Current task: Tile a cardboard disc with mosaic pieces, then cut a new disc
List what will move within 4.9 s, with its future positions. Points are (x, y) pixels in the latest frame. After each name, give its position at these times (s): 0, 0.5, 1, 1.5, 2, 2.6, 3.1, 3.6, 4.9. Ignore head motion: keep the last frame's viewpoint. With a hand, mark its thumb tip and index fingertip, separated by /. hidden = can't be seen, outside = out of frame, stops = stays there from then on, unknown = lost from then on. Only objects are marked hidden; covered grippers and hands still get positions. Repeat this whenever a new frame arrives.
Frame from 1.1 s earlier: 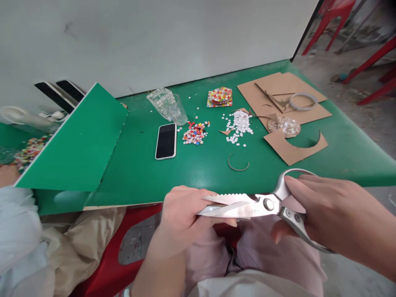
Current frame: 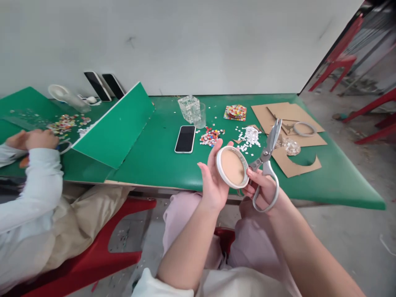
silver metal scissors: (265, 157) (272, 167) (257, 166) (251, 169) (253, 169) (270, 178) (266, 177) (258, 175) (268, 168)
plain brown cardboard disc: (231, 167) (226, 181) (222, 172) (219, 172) (217, 172) (224, 182) (223, 179) (220, 175) (232, 184)
white tape roll: (233, 167) (227, 181) (223, 172) (220, 172) (217, 172) (226, 182) (225, 180) (220, 175) (233, 184)
left hand: (200, 162)/(222, 142) (201, 192)/(219, 153) (192, 167)/(217, 150) (200, 162)/(217, 155) (199, 162)/(216, 153) (197, 174)/(232, 164) (203, 168)/(227, 154) (202, 165)/(221, 154) (214, 166)/(237, 169)
right hand: (246, 170)/(250, 178) (244, 182)/(246, 188) (236, 175)/(241, 181) (232, 175)/(235, 182) (231, 178)/(232, 184) (239, 187)/(240, 189) (239, 185)/(240, 192) (234, 183)/(235, 194) (246, 178)/(248, 179)

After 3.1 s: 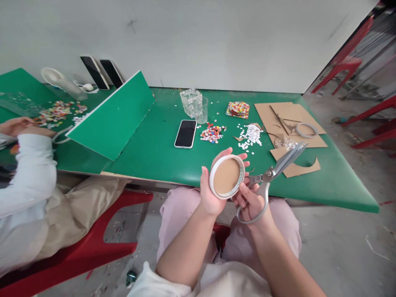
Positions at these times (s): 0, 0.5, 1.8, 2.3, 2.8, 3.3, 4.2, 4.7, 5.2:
silver metal scissors: (269, 176) (260, 173) (271, 167) (290, 178) (298, 190) (305, 192) (320, 196) (266, 174) (269, 173)
plain brown cardboard disc: (226, 176) (221, 172) (233, 181) (237, 188) (236, 192) (255, 203) (253, 201) (241, 166) (244, 165)
white tape roll: (227, 177) (221, 172) (232, 181) (233, 184) (231, 187) (255, 219) (251, 203) (240, 167) (242, 165)
left hand: (205, 163)/(231, 150) (204, 160)/(223, 150) (215, 161)/(239, 166) (231, 178)/(233, 170) (231, 180)/(232, 175) (260, 244)/(264, 225) (269, 221)/(273, 185) (247, 184)/(238, 165) (237, 178)/(242, 180)
right hand: (240, 183)/(241, 189) (234, 180)/(235, 191) (247, 175)/(249, 177) (250, 185)/(253, 187) (250, 193)/(255, 193) unknown

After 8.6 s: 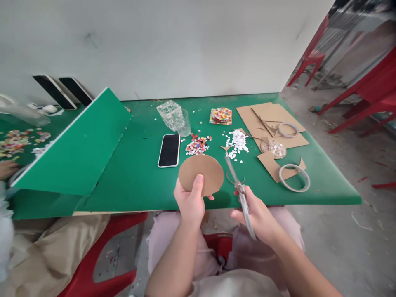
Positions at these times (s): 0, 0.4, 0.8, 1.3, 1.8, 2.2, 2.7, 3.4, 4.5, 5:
silver metal scissors: (239, 189) (230, 193) (239, 190) (237, 194) (240, 191) (237, 198) (243, 197) (241, 203) (244, 205) (244, 206)
plain brown cardboard disc: (201, 175) (197, 177) (198, 181) (201, 184) (201, 185) (202, 187) (203, 188) (209, 191) (211, 193) (211, 194)
left hand: (199, 174)/(194, 173) (196, 175)/(190, 173) (197, 180)/(192, 177) (203, 181)/(194, 179) (201, 183)/(194, 180) (204, 184)/(197, 181) (206, 184)/(198, 178) (213, 185)/(208, 178) (216, 187)/(211, 179) (214, 189)/(210, 179)
right hand: (228, 212)/(232, 196) (219, 210)/(229, 203) (229, 210)/(239, 203) (229, 207)/(247, 209) (237, 215)/(240, 212) (229, 222)/(237, 210) (249, 221)/(246, 220) (252, 223)/(245, 225) (262, 229)/(246, 229) (255, 227)/(252, 228)

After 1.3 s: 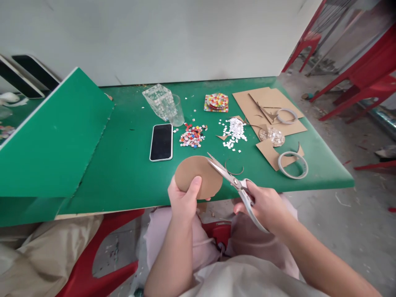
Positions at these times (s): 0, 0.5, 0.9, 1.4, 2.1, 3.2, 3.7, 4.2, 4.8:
silver metal scissors: (238, 186) (242, 182) (239, 189) (246, 188) (243, 195) (247, 196) (247, 197) (254, 186) (250, 171)
plain brown cardboard disc: (199, 177) (200, 178) (202, 180) (203, 182) (209, 185) (212, 187) (212, 188) (206, 184) (213, 171)
left hand: (202, 174)/(191, 172) (200, 176)/(191, 173) (204, 178)/(195, 174) (206, 178)/(196, 171) (214, 179)/(208, 171) (217, 181)/(210, 172) (215, 182)/(210, 171) (205, 178)/(199, 168) (215, 177)/(195, 161)
right hand: (230, 200)/(249, 199) (241, 208)/(242, 204) (232, 216)/(239, 202) (255, 214)/(248, 211) (258, 217)/(248, 217) (270, 223)/(249, 220) (261, 220)/(255, 219) (262, 209)/(254, 209) (234, 181)/(234, 181)

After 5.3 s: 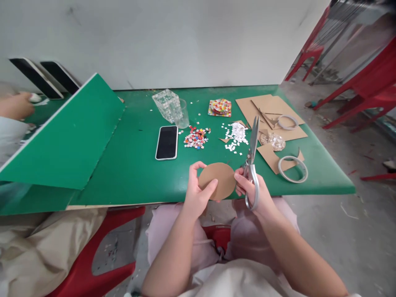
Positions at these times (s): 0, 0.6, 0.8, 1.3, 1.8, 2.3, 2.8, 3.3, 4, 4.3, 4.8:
silver metal scissors: (251, 165) (238, 172) (243, 173) (251, 170) (251, 169) (252, 169) (273, 181) outside (337, 208) (297, 158) (308, 129)
plain brown cardboard disc: (217, 181) (207, 189) (195, 185) (187, 183) (186, 181) (179, 182) (235, 189) outside (281, 197) (211, 166) (213, 169)
left hand: (219, 178)/(207, 165) (188, 178)/(204, 166) (175, 177)/(192, 162) (164, 180)/(182, 160) (161, 182)/(179, 162) (152, 186)/(168, 162) (188, 186)/(190, 172) (237, 173)/(213, 162) (261, 176)/(256, 175) (210, 163)/(205, 160) (210, 167)/(208, 162)
right hand: (234, 174)/(236, 177) (226, 179)/(229, 181) (231, 178)/(231, 181) (238, 178)/(231, 183) (236, 179)/(231, 184) (236, 179)/(232, 183) (245, 192)/(249, 187) outside (299, 206)/(289, 196) (289, 167)/(288, 167) (307, 135)/(310, 133)

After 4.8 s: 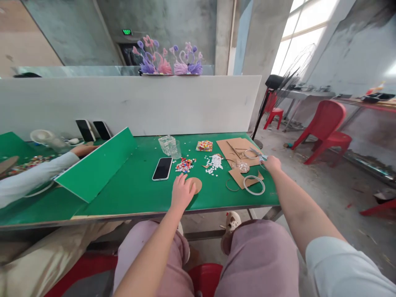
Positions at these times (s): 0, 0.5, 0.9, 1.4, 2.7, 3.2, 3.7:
white tape roll: (254, 185) (254, 185) (256, 186) (274, 161) (252, 181) stops
left hand: (190, 182)/(190, 179) (228, 199)/(226, 186) (233, 189)/(229, 179) (239, 175)/(229, 166) (205, 165)/(209, 156) unknown
right hand: (260, 160)/(263, 159) (259, 160)/(260, 160) (252, 178)/(255, 179) (267, 153)/(267, 155) (246, 172)/(248, 166) (208, 171)/(208, 166) (200, 178)/(196, 168)

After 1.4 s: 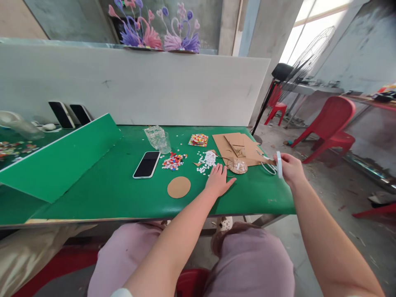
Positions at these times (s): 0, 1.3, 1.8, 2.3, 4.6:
white tape roll: (279, 165) (251, 187) stops
left hand: (236, 179)/(225, 166) (195, 166)/(201, 154) unknown
right hand: (272, 155)/(271, 157) (244, 177)/(247, 169) (198, 174)/(199, 166) (185, 184)/(182, 171) unknown

